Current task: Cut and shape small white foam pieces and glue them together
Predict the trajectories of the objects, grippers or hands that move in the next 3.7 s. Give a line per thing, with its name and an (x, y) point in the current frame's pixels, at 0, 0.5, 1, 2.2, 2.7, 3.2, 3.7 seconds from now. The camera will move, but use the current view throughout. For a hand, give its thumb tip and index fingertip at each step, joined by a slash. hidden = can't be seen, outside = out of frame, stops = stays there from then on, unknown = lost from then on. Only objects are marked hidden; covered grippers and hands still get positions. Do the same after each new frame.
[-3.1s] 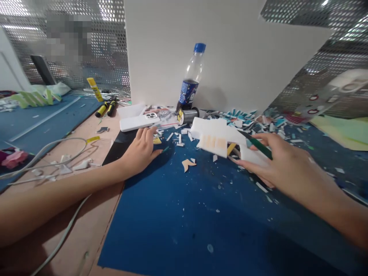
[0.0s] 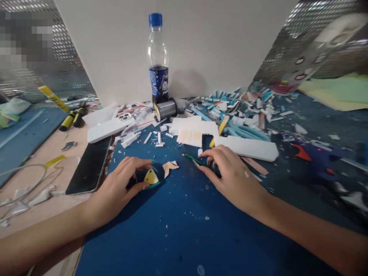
green craft knife: (202, 163) (205, 169) (201, 166) (199, 167) (210, 171) stops
light blue scissors: (244, 131) (244, 131) (244, 131) (244, 131) (244, 131) (262, 119) (334, 46)
left hand: (145, 178)/(151, 166) (143, 181)/(157, 173) (148, 183)/(156, 166) (157, 124)/(158, 115) (132, 85)/(128, 101) (101, 65)/(84, 82) (65, 44)/(58, 64)
right hand: (202, 163)/(202, 158) (201, 166)/(200, 160) (201, 167)/(199, 160) (209, 155)/(206, 150) (242, 136)/(241, 132) (261, 116)/(262, 112) (331, 65)/(330, 80)

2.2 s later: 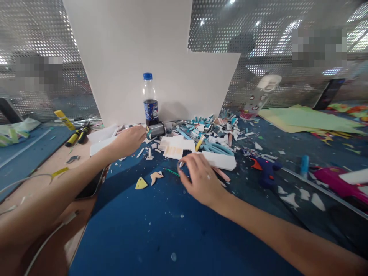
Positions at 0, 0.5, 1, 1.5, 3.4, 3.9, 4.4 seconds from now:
green craft knife: (178, 175) (186, 178) stops
light blue scissors: (216, 147) (216, 147) (225, 138) (235, 103) (148, 133) (177, 123) (223, 145)
left hand: (148, 141)/(148, 134) (129, 115)/(126, 125) (112, 107)/(102, 117) (93, 96)/(88, 107) (98, 117)/(91, 123) unknown
right hand: (183, 164)/(182, 161) (213, 151)/(214, 148) (224, 136)/(226, 133) (234, 112)/(245, 117) (142, 139)/(139, 140) (175, 129)/(190, 133) (225, 149)/(232, 144)

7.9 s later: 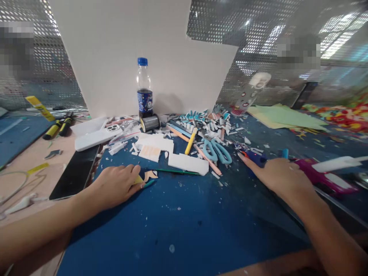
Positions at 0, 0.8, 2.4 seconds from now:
yellow and white triangular foam piece: (139, 180) (139, 173) (138, 188)
dark blue glue gun with orange trigger: hidden (256, 148) (194, 155)
left hand: (141, 181)/(134, 177) (138, 173)/(139, 172) (139, 192)/(137, 170)

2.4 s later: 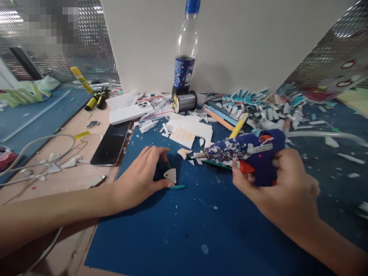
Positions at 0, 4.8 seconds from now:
yellow and white triangular foam piece: (170, 176) (171, 183)
dark blue glue gun with orange trigger: (253, 151) outside
left hand: (169, 178)/(170, 155) (171, 186)/(171, 164)
right hand: (237, 165)/(260, 164) outside

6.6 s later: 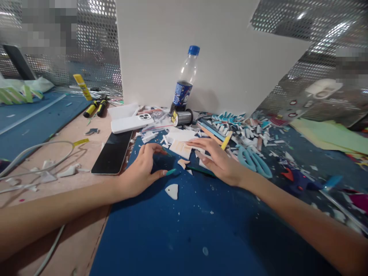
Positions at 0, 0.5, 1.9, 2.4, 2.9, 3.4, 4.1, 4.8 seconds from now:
peach fishtail-shaped foam piece: (183, 163) (182, 164) hidden hidden (172, 168) stops
left hand: (165, 168)/(161, 152) (187, 158)/(182, 148) (202, 172)/(196, 158) (182, 186)/(187, 173) (175, 179)/(175, 180) (173, 241)/(166, 221) (177, 201)/(165, 203) (172, 195)/(165, 203)
right hand: (199, 157)/(189, 142) (198, 178)/(193, 141) (195, 206)/(195, 151) (188, 194)/(192, 206) (193, 185)/(200, 205) (178, 190)/(191, 208) (174, 203)/(191, 219) (182, 191)/(190, 212)

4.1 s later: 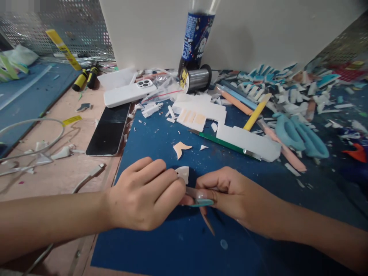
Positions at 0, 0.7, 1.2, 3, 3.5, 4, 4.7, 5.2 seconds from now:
left hand: (189, 192)/(173, 192) (182, 183)/(172, 192) (156, 181)/(159, 193) unknown
right hand: (184, 195)/(207, 213) (196, 181)/(207, 205) (192, 177)/(206, 195) (196, 176)/(209, 202) (197, 174)/(215, 199) (196, 176)/(218, 197) (196, 174)/(223, 191) (195, 174)/(221, 191)

